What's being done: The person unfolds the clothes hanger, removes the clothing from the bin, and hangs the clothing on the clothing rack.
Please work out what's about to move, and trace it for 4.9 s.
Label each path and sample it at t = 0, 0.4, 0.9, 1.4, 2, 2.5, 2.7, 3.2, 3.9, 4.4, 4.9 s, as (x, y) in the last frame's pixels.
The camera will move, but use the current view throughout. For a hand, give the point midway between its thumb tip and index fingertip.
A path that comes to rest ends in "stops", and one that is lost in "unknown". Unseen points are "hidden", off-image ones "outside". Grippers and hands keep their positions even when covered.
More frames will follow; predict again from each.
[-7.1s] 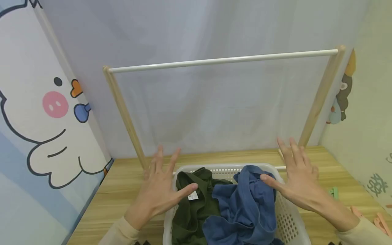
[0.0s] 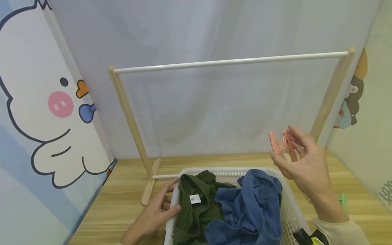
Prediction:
pink folding clothes hanger: (284, 149) (283, 150) (279, 150) (270, 154) (248, 169) (235, 186) (230, 185) (232, 193) (232, 196) (227, 195) (230, 185)
left hand: (179, 187) (177, 186) (180, 168) (212, 166) (234, 169) (223, 173) (220, 171) (225, 175) (222, 173) (209, 165) (195, 163)
right hand: (272, 138) (271, 141) (268, 142) (258, 149) (237, 161) (238, 159) (240, 160) (238, 168) (236, 172) (245, 165) (257, 158)

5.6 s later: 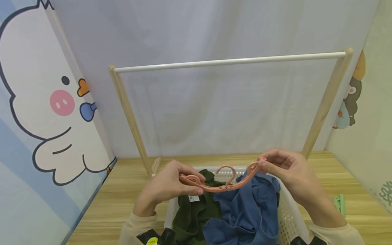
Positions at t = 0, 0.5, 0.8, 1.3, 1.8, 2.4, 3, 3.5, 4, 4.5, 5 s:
pink folding clothes hanger: (226, 187) (222, 183) (220, 172) (225, 180) (228, 179) (229, 168) (228, 162) (228, 161) (228, 161) (227, 161) (225, 159)
left hand: (201, 182) (200, 181) (196, 172) (201, 178) (203, 177) (204, 171) (206, 168) (208, 169) stops
right hand: (253, 160) (253, 159) (256, 158) (247, 169) (244, 176) (245, 168) (246, 167) (244, 167) (244, 168) (241, 169) (246, 165)

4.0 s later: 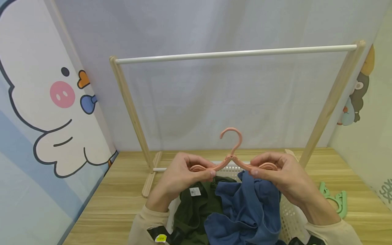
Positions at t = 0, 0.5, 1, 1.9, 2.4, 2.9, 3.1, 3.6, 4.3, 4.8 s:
pink folding clothes hanger: (230, 157) (230, 157) (227, 155) (227, 151) (224, 150) (215, 146) (211, 144) (213, 154) (211, 152) (204, 142)
left hand: (212, 167) (213, 167) (212, 165) (211, 163) (209, 162) (201, 158) (198, 157) (197, 164) (196, 162) (190, 155)
right hand: (247, 164) (244, 165) (249, 161) (250, 159) (256, 154) (262, 151) (264, 151) (265, 154) stops

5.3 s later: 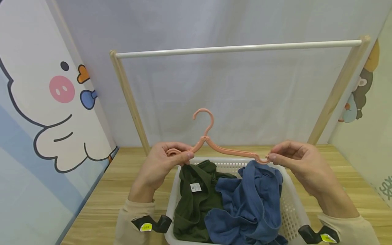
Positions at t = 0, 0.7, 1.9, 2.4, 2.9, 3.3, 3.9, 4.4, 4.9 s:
pink folding clothes hanger: (205, 138) (207, 141) (223, 151) (221, 149) (227, 146) (227, 148) (228, 146) (233, 143) (238, 142)
left hand: (191, 151) (194, 154) (207, 160) (205, 160) (198, 156) (198, 157) (195, 149) (189, 147) (187, 148)
right hand: (265, 154) (265, 154) (259, 158) (259, 167) (266, 165) (266, 165) (267, 164) (273, 162) (277, 160)

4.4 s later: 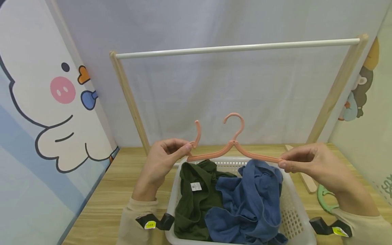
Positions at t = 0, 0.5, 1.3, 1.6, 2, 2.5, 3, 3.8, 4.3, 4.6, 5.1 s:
pink folding clothes hanger: (233, 142) (238, 141) (249, 135) (249, 132) (248, 136) (246, 135) (245, 135) (263, 149) (267, 153) (269, 156) (270, 157)
left hand: (190, 146) (187, 148) (187, 155) (190, 161) (191, 162) (192, 157) (192, 156) (204, 162) (209, 165) (211, 165) (213, 166)
right hand: (273, 161) (277, 159) (286, 155) (286, 154) (285, 157) (283, 156) (286, 149) (273, 148) (263, 153) (263, 156) (266, 157)

